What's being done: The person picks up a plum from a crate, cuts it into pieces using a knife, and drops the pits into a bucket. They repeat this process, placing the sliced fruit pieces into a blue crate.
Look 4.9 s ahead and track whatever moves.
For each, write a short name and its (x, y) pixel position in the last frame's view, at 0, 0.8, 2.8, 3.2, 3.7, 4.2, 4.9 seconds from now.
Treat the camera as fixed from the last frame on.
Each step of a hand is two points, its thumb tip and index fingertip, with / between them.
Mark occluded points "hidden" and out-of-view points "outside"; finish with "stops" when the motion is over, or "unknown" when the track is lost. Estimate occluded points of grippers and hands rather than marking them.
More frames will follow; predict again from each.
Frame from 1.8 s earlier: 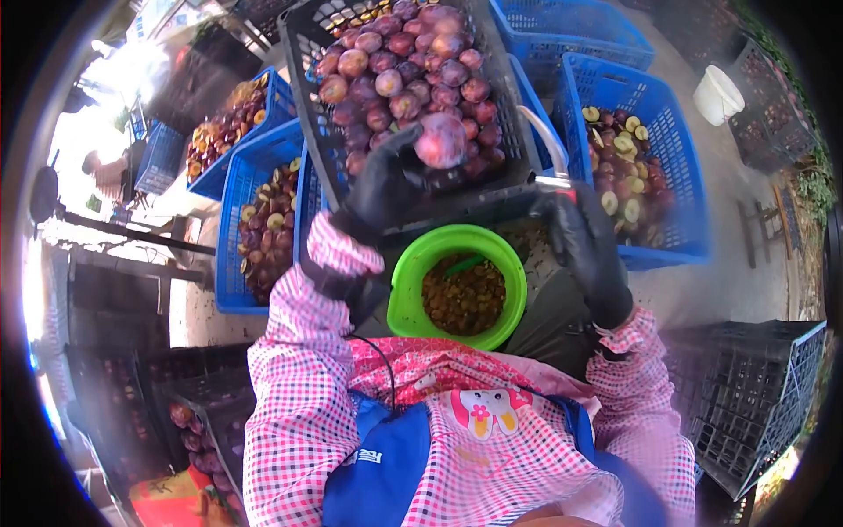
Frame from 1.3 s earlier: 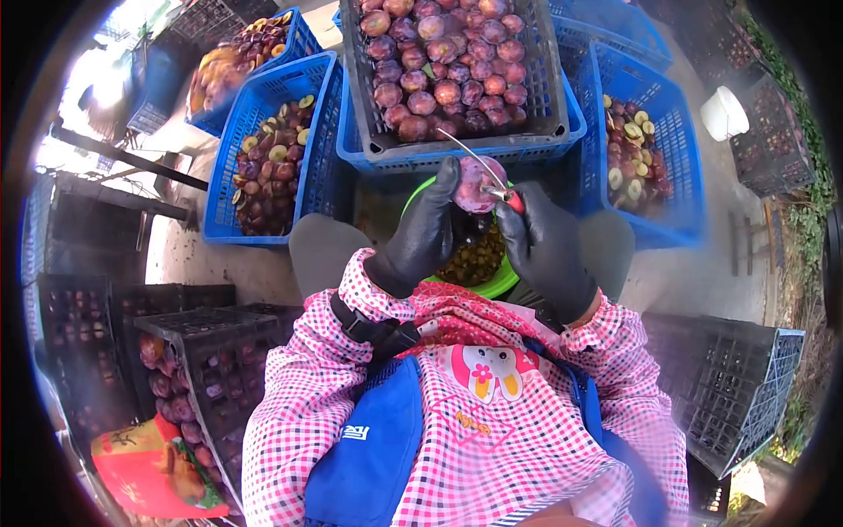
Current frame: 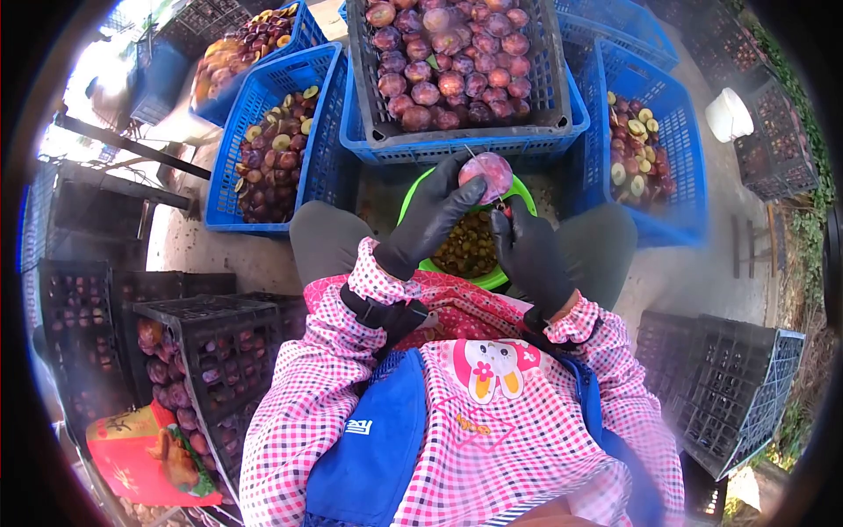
curved knife with red handle: (498, 196) (498, 203) (514, 162) (655, 119) (612, 125) (501, 188) (500, 195)
purple plum: (485, 177) (486, 175) (447, 244) hidden hidden hidden hidden
purple plum: hidden hidden hidden hidden (493, 61) (482, 161) (493, 171)
left hand: (476, 177)/(481, 156) (472, 177)/(482, 156) (449, 224)/(465, 209) (430, 38)/(415, 21) (504, 54)/(503, 60) (460, 149)/(491, 150) (490, 176)/(504, 161)
right hand: (492, 218)/(502, 214) (490, 222)/(497, 210) (506, 200)/(510, 183) (643, 128)/(643, 135) (610, 149)/(604, 136) (503, 215)/(510, 212) (493, 219)/(500, 203)

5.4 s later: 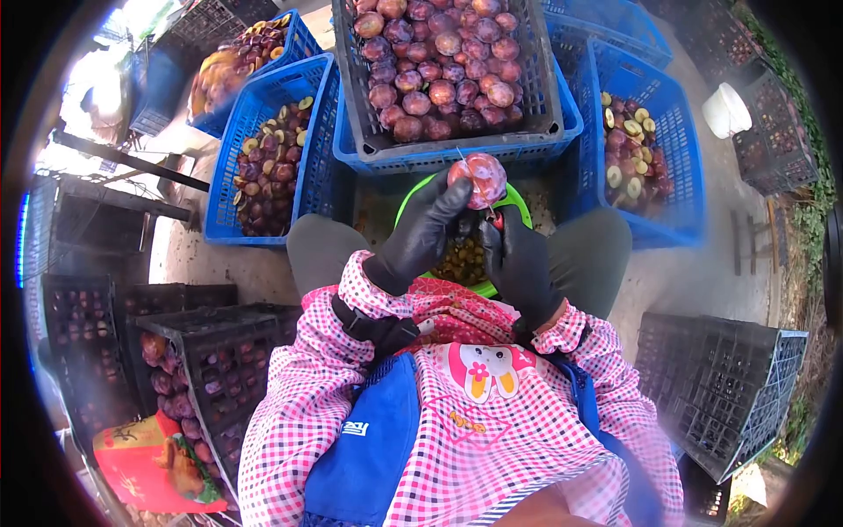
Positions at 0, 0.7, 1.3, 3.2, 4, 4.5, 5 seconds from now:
curved knife with red handle: (489, 206) (520, 152) (489, 202) (590, 134) (484, 208) (501, 191) (484, 222)
purple plum: (477, 180) (489, 199) (499, 224) hidden hidden hidden hidden
reddish yellow plum: hidden hidden hidden (529, 117) (464, 214) (462, 190) (470, 202)
left hand: (466, 188)/(483, 176) (483, 201)/(497, 179) (492, 195)/(514, 201) (506, 112)/(534, 120) (456, 211)/(476, 197) (452, 195)/(465, 170) (462, 213)/(464, 180)
right hand: (483, 233)/(492, 221) (480, 205)/(501, 173) (476, 235)/(500, 203) (585, 171)/(577, 163) (480, 235)/(496, 230) (504, 229)/(498, 235) (480, 242)/(490, 237)

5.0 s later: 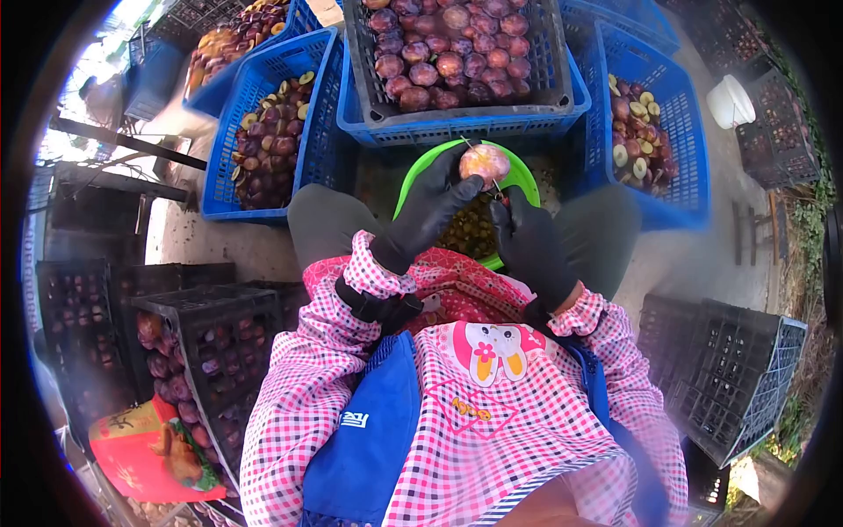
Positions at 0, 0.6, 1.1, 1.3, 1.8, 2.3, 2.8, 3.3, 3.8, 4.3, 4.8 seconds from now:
curved knife with red handle: (497, 188) (497, 185) (498, 185) (492, 187) (516, 144) (569, 124) (670, 86) (665, 116) (584, 97) (507, 139) (535, 130)
reddish yellow plum: (483, 166) (492, 161) (490, 165) (482, 168) (500, 185) (486, 199) (302, 122) hidden hidden hidden hidden
plum half: hidden hidden hidden hidden hidden (538, 177) (641, 131) hidden hidden hidden hidden
red plum: hidden hidden hidden hidden hidden hidden hidden hidden (481, 64) (482, 158) (491, 150)
left hand: (477, 176)/(476, 145) (473, 156)/(501, 150) (486, 174)/(488, 142) (482, 182)/(480, 145) (469, 169)/(499, 164) (475, 162)/(508, 201) (309, 119)/(296, 107) (456, 68)/(462, 51) (461, 55)/(486, 65) (458, 139)/(492, 139) (463, 132)/(500, 140)
right hand: (492, 208)/(502, 204) (489, 207)/(499, 193) (488, 210)/(500, 197) (483, 213)/(494, 201) (476, 203)/(499, 163) (545, 159)/(532, 155) (662, 135)/(647, 108) (653, 118)/(651, 125) (589, 124)/(582, 108) (507, 177)/(512, 169) (513, 169)/(524, 155)

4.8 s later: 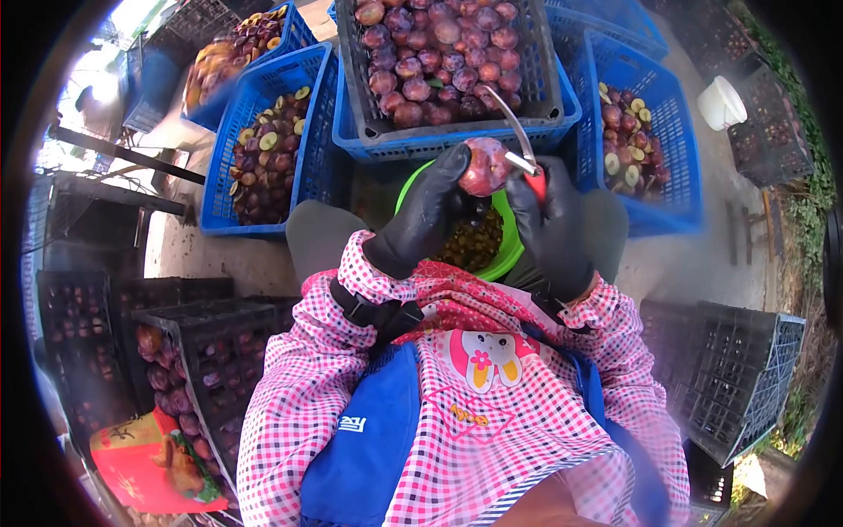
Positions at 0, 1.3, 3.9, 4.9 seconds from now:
curved knife with red handle: (524, 145) (493, 184) (492, 181) (594, 109)
red plum: (482, 166) (474, 169) (471, 244) hidden
left hand: (455, 149)/(490, 155) (468, 173)/(472, 141) (455, 204)/(499, 197) (438, 48)/(453, 48)
right hand: (504, 184)/(514, 170) (487, 220)/(500, 222) (482, 224)/(489, 193) (594, 136)/(591, 122)

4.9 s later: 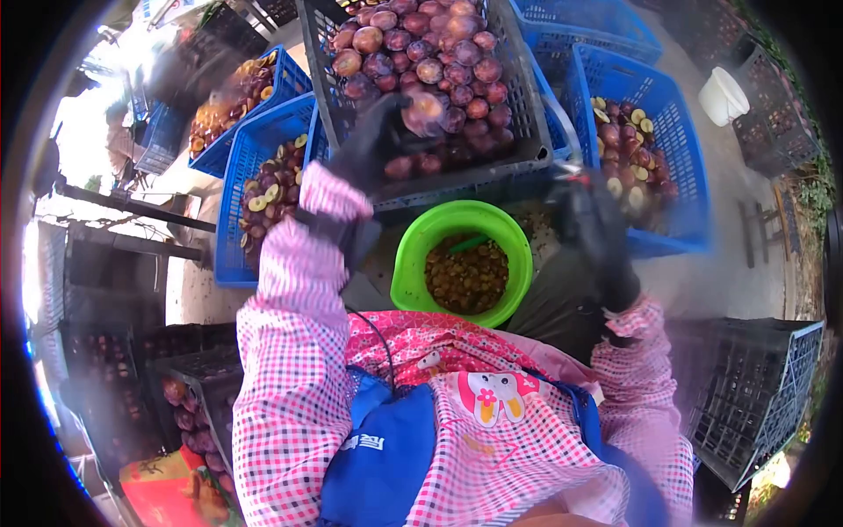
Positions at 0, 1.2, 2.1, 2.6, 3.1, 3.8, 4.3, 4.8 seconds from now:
curved knife with red handle: (574, 158) (465, 243) (472, 256) (483, 258) (477, 256) (487, 227) (444, 344) (484, 256)
purple plum: (424, 113) (450, 259) (456, 243) (467, 242) (462, 244) (474, 264) (468, 287) (463, 307)
left hand: (403, 111)/(422, 106) (465, 275)/(463, 237) (443, 250)/(460, 226) (462, 248)/(475, 219) (457, 253)/(465, 221) (447, 251)/(480, 244) (487, 298)/(496, 288) (453, 261)/(486, 267)
right hand: (575, 190)/(573, 172) (482, 278)/(495, 268) (470, 285)/(480, 271) (475, 279)/(486, 267) (475, 283)/(485, 271) (450, 288)/(479, 242) (467, 336)/(475, 309) (469, 282)/(476, 246)

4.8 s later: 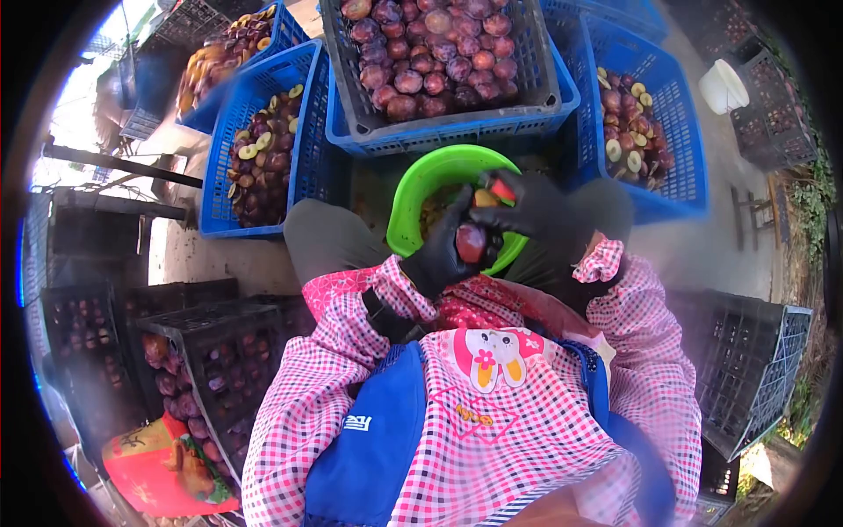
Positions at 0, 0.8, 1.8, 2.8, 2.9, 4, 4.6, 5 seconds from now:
curved knife with red handle: (495, 187) (644, 107) (474, 179) (477, 194) (476, 195) (486, 205) (481, 183) (503, 168)
purple plum: hidden hidden (459, 196) (457, 179) (456, 179) (471, 180) (457, 185) (485, 207)
left hand: (464, 191)/(495, 201) (419, 80)/(424, 61) (431, 182)/(473, 180) (447, 184)/(457, 158) (447, 183)/(458, 159) (453, 173)/(481, 165) (461, 194)/(459, 163) (461, 193)/(486, 183)
right hand: (480, 211)/(486, 179) (629, 118)/(631, 122) (481, 217)/(496, 216) (482, 225)/(492, 221) (480, 226)/(491, 221) (480, 222)/(489, 204) (476, 227)/(485, 209) (461, 227)/(489, 187)

